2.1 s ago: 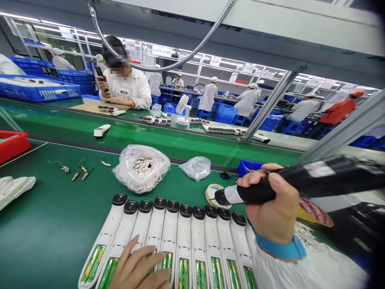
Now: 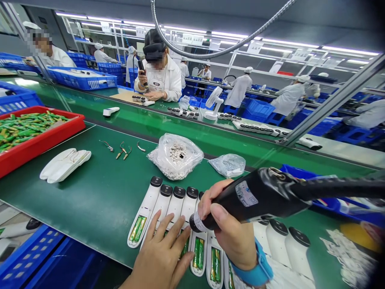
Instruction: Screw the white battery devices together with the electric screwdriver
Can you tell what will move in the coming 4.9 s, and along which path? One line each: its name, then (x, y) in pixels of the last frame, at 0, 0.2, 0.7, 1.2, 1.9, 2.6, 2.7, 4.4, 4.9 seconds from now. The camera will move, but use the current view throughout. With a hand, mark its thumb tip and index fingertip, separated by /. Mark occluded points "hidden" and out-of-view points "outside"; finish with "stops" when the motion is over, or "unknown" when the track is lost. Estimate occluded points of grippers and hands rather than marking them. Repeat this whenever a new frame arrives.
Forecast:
black electric screwdriver: (247, 198) (243, 198) (287, 214) (291, 217) (285, 221) (267, 216) (261, 215) (361, 181) (329, 181)
left hand: (194, 246)/(192, 228) (194, 247)/(193, 228) (194, 248)/(192, 226) (185, 239)/(188, 221) (184, 234)/(189, 236) (180, 232)/(185, 237) (179, 233)/(184, 230) unknown
right hand: (214, 203)/(212, 200) (210, 204)/(209, 200) (245, 207)/(238, 191) (259, 215)/(249, 198) (255, 220)/(243, 199) (248, 215)/(236, 199) (240, 211)/(229, 195) (327, 166)/(331, 165) (309, 168)/(312, 167)

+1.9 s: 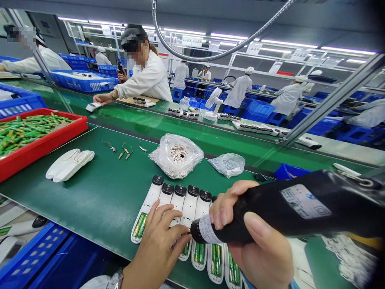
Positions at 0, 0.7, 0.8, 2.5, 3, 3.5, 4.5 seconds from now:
black electric screwdriver: (277, 209) (260, 205) (255, 203) (352, 176) (324, 177) (289, 218) (239, 197)
right hand: (250, 209)/(240, 192) (244, 204)/(234, 191) (237, 201)/(227, 188) (321, 163)/(326, 162) (305, 165)/(308, 164) (336, 214)/(284, 190) (208, 202)/(207, 183)

